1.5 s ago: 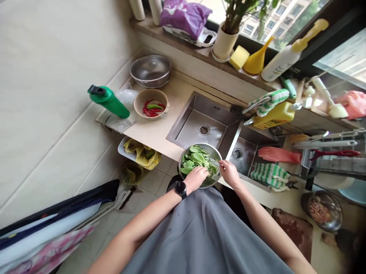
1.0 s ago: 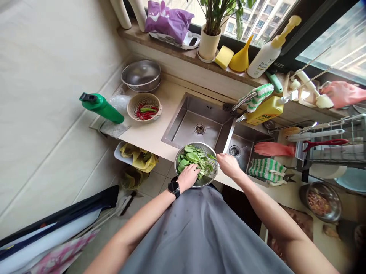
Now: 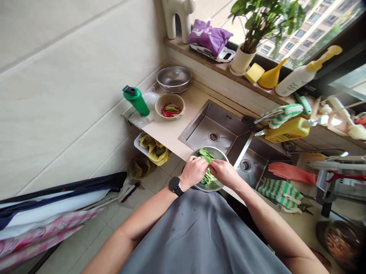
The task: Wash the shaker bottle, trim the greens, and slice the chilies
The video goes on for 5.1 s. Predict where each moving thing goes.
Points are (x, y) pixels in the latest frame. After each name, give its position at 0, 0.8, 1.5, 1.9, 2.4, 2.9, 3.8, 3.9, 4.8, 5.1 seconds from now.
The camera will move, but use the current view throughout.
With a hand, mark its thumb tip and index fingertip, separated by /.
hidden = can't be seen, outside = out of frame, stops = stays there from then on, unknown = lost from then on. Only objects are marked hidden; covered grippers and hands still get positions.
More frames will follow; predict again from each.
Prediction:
leafy greens: (208, 167) (201, 161) (207, 164) (208, 165) (208, 166) (209, 166) (205, 164) stops
left hand: (207, 166)/(206, 170) (163, 172)/(166, 170) (204, 173)/(206, 173) (201, 174)/(203, 172) (208, 165)/(207, 165) (209, 167)/(211, 165) (211, 168)/(212, 170) (210, 167)/(212, 168) (149, 156)/(147, 155) (175, 159)/(175, 156)

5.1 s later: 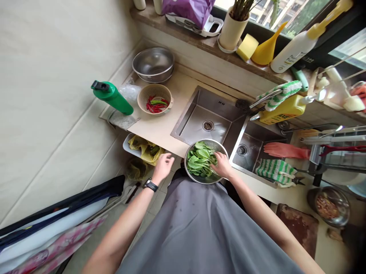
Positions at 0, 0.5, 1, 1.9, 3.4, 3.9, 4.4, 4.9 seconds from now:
left hand: (172, 158)/(170, 154) (198, 169)/(203, 163) (205, 166)/(208, 162) (207, 163)/(208, 162) (214, 164)/(211, 167) (210, 163)/(207, 164) (203, 160)/(201, 160) (208, 164)/(205, 155)
right hand: (212, 163)/(213, 154) (221, 163)/(218, 162) (223, 160)/(223, 159) (229, 162)/(227, 164) (214, 163)/(211, 164) (227, 143)/(225, 143) (212, 165)/(210, 163) (213, 166)/(212, 167)

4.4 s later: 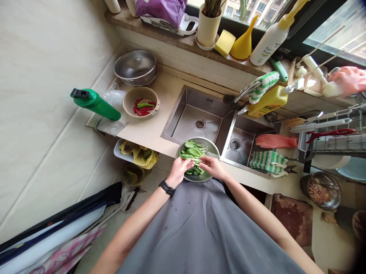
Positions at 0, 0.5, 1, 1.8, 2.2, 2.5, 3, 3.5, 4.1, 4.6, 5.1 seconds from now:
left hand: (192, 158)/(191, 158) (196, 162)/(193, 153) (195, 167)/(197, 169) (167, 165)/(170, 167) (151, 173)/(152, 174) (154, 167)/(156, 168) (158, 163)/(161, 163) (197, 165)/(201, 164) (193, 167)/(199, 163) (203, 169)/(209, 164) (199, 162)/(201, 153)
right hand: (201, 163)/(199, 160) (201, 163)/(201, 164) (197, 165)/(196, 167) (176, 159)/(178, 163) unknown

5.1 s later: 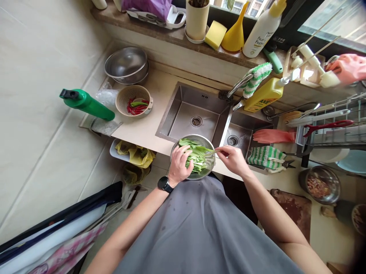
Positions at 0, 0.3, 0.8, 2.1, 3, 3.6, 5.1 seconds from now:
left hand: (192, 159)/(194, 151) (194, 159)/(199, 151) (196, 161)/(199, 157) (196, 160)/(197, 159) stops
right hand: (216, 151)/(213, 152) (207, 154)/(204, 150) (208, 158)/(205, 159) (203, 154)/(201, 156) stops

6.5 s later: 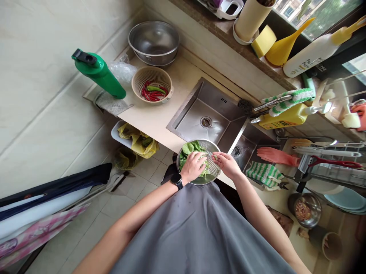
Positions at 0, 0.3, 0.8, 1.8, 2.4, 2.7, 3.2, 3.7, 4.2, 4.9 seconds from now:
steel mesh colander: (199, 161) (199, 161) (199, 161) (199, 161) (200, 161) (209, 151) (209, 150) (221, 151) (222, 151) (200, 94)
leafy greens: (193, 158) (194, 160) (194, 160) (194, 160) (194, 158) (202, 146) (205, 147) (217, 150) (218, 150) (192, 94)
left hand: (204, 163)/(208, 158) (203, 161)/(205, 153) (188, 157)/(192, 156) (142, 141)/(145, 141) (143, 147)/(146, 145) (150, 140)/(151, 138) (197, 140)/(197, 142) (219, 151)/(217, 150) (229, 145)/(225, 147) (167, 99)/(169, 95)
right hand: (215, 153)/(212, 154) (210, 148)/(202, 153) (203, 144)/(188, 148) (200, 149)/(198, 147) (208, 174)/(209, 174) (214, 170)/(214, 171) (219, 168)/(218, 168) (230, 169)/(228, 168) (231, 169)/(229, 167) (205, 118)/(206, 120)

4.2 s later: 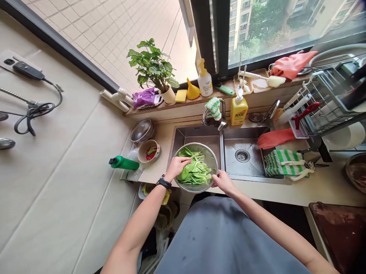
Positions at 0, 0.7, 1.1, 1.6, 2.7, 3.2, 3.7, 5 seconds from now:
steel mesh colander: (195, 167) (163, 143) (127, 128) (151, 127) (140, 129) hidden hidden hidden
leafy greens: (193, 168) (159, 145) (126, 130) (149, 131) (140, 128) hidden hidden hidden
beige plastic basket of chilies: (149, 151) (149, 151) (149, 151) (149, 151) hidden hidden (265, 211) hidden
left hand: (191, 161)/(192, 163) (139, 159)/(141, 156) (139, 175)/(141, 176) (145, 168)/(148, 171) unknown
right hand: (213, 178)/(211, 178) (171, 153)/(173, 154) (138, 133)/(136, 132) (158, 135)/(158, 136) (161, 157)/(161, 156) (252, 250)/(251, 245) (276, 235)/(276, 228) (281, 223)/(275, 219)

